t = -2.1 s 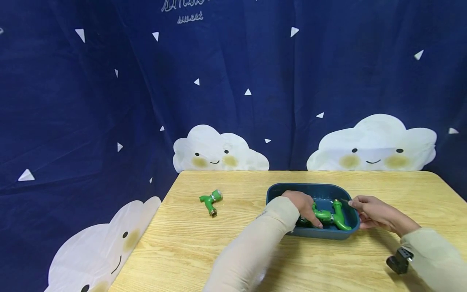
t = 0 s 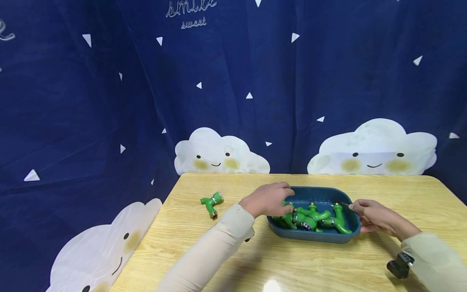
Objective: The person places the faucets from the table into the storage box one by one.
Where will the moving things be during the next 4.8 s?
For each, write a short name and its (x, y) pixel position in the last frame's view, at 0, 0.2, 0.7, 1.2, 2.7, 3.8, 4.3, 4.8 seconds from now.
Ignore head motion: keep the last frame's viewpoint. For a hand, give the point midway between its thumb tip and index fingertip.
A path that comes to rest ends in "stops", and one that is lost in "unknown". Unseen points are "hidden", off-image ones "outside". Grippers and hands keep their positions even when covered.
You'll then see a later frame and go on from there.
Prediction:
left hand: (295, 202) (287, 200) (264, 198) (244, 200) (220, 202) stops

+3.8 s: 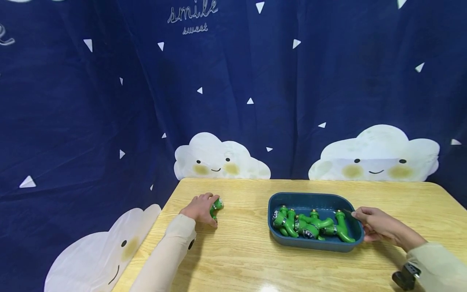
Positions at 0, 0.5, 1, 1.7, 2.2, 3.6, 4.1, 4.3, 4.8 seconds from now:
green faucet: (215, 208) (216, 207) (214, 207) (212, 207) (212, 206) (230, 187) (231, 187) (236, 188) (258, 190)
left hand: (221, 211) (220, 210) (220, 210) (220, 209) (218, 209) (236, 189) (238, 191) (243, 192) (265, 194)

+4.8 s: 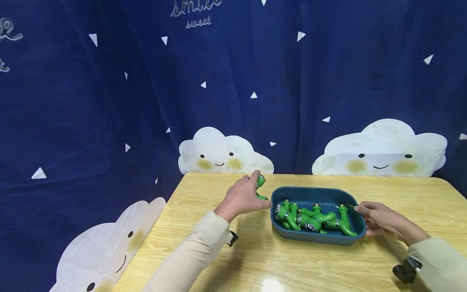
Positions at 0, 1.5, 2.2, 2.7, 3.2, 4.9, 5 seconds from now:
green faucet: (260, 184) (294, 190) hidden hidden hidden (312, 210) (312, 210)
left hand: (267, 188) (299, 191) (306, 199) (311, 201) (316, 206) stops

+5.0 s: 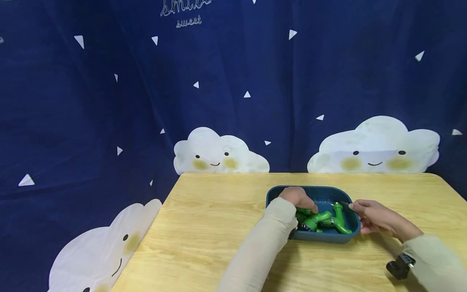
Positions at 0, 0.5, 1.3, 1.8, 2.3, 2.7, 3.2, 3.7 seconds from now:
green faucet: (303, 211) (301, 211) (290, 206) stops
left hand: (313, 206) (311, 204) (300, 191) (279, 226) (272, 225) (269, 224) (267, 224) unknown

